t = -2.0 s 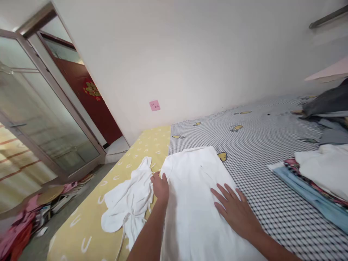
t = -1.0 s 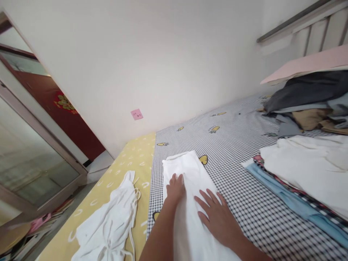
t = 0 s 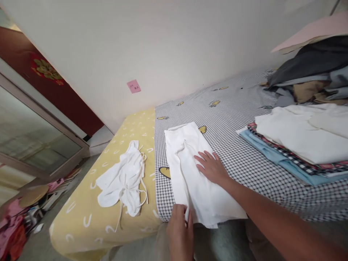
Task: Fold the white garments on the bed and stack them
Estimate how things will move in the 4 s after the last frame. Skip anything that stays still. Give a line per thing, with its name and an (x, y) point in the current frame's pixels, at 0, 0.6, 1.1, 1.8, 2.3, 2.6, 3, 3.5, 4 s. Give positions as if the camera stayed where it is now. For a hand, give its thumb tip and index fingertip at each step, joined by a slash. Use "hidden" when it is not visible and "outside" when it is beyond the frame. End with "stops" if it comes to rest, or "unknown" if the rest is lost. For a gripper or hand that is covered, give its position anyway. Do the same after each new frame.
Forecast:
left hand: (186, 212)/(190, 216) (180, 237)/(183, 228) unknown
right hand: (199, 164)/(195, 157) (200, 164)/(196, 156) (200, 164)/(196, 157) (199, 163)/(196, 157) (198, 164)/(193, 157) (209, 168)/(204, 155) (241, 204)/(232, 200) (238, 196)/(232, 191) (250, 197)/(235, 183)

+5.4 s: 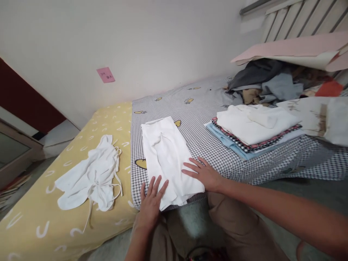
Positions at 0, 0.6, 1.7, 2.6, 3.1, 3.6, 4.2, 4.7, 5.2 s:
white skirt-like garment: (169, 159) (167, 159) (168, 160) (168, 161) (178, 186) (171, 155) (169, 157) (168, 156) (165, 157)
left hand: (156, 195)/(167, 182) (161, 195)/(166, 181) (164, 193)/(166, 181) (158, 199)/(162, 190) (153, 249)/(158, 233) unknown
right hand: (193, 179)/(181, 172) (193, 183)/(182, 171) (190, 186)/(180, 175) (195, 180)/(186, 175) (218, 196)/(214, 201) (170, 127)/(170, 131) (186, 134)/(184, 127) (176, 160)/(174, 151) (177, 159)/(175, 151)

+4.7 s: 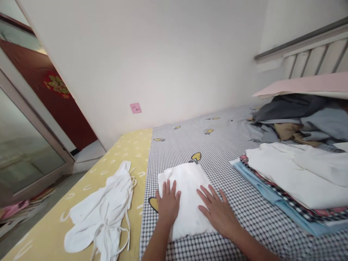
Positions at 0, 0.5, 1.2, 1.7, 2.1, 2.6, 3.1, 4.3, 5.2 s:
right hand: (198, 206)/(196, 191) (199, 205)/(196, 192) (206, 199)/(202, 190) (220, 192)/(214, 189) (220, 193)/(215, 191) (219, 193)/(215, 193) (220, 194)/(215, 194) (219, 193)/(216, 194) (220, 193)/(215, 190)

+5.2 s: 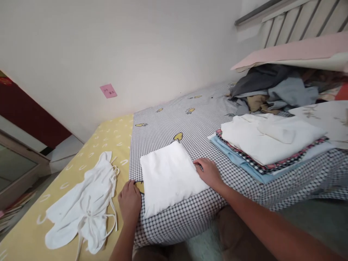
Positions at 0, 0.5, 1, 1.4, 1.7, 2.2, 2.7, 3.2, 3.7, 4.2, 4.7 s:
right hand: (198, 166)/(194, 164) (196, 166)/(195, 169) (194, 170)/(194, 172) (195, 170)/(195, 172) (193, 170)/(198, 174) (175, 156)/(171, 152) (157, 165)/(155, 159) (161, 164)/(160, 157) (161, 164)/(161, 158) (161, 163)/(161, 158) (162, 165)/(158, 153)

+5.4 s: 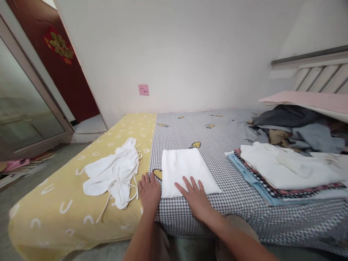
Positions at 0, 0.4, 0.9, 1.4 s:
left hand: (154, 180)/(151, 173) (155, 196)/(153, 184) stops
right hand: (195, 203)/(176, 184) (190, 192)/(177, 181) (188, 186)/(177, 179) (184, 181)/(178, 181)

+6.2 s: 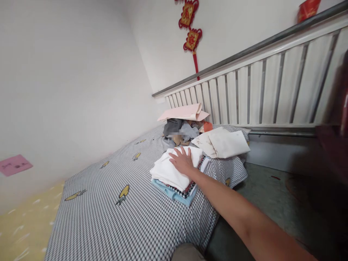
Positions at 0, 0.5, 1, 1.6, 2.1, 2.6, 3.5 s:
right hand: (171, 160)/(170, 155) (176, 164)/(177, 157) (151, 212)/(144, 198) (148, 242)/(147, 226) (148, 245)/(146, 228) (147, 244)/(148, 227) (148, 245)/(146, 230)

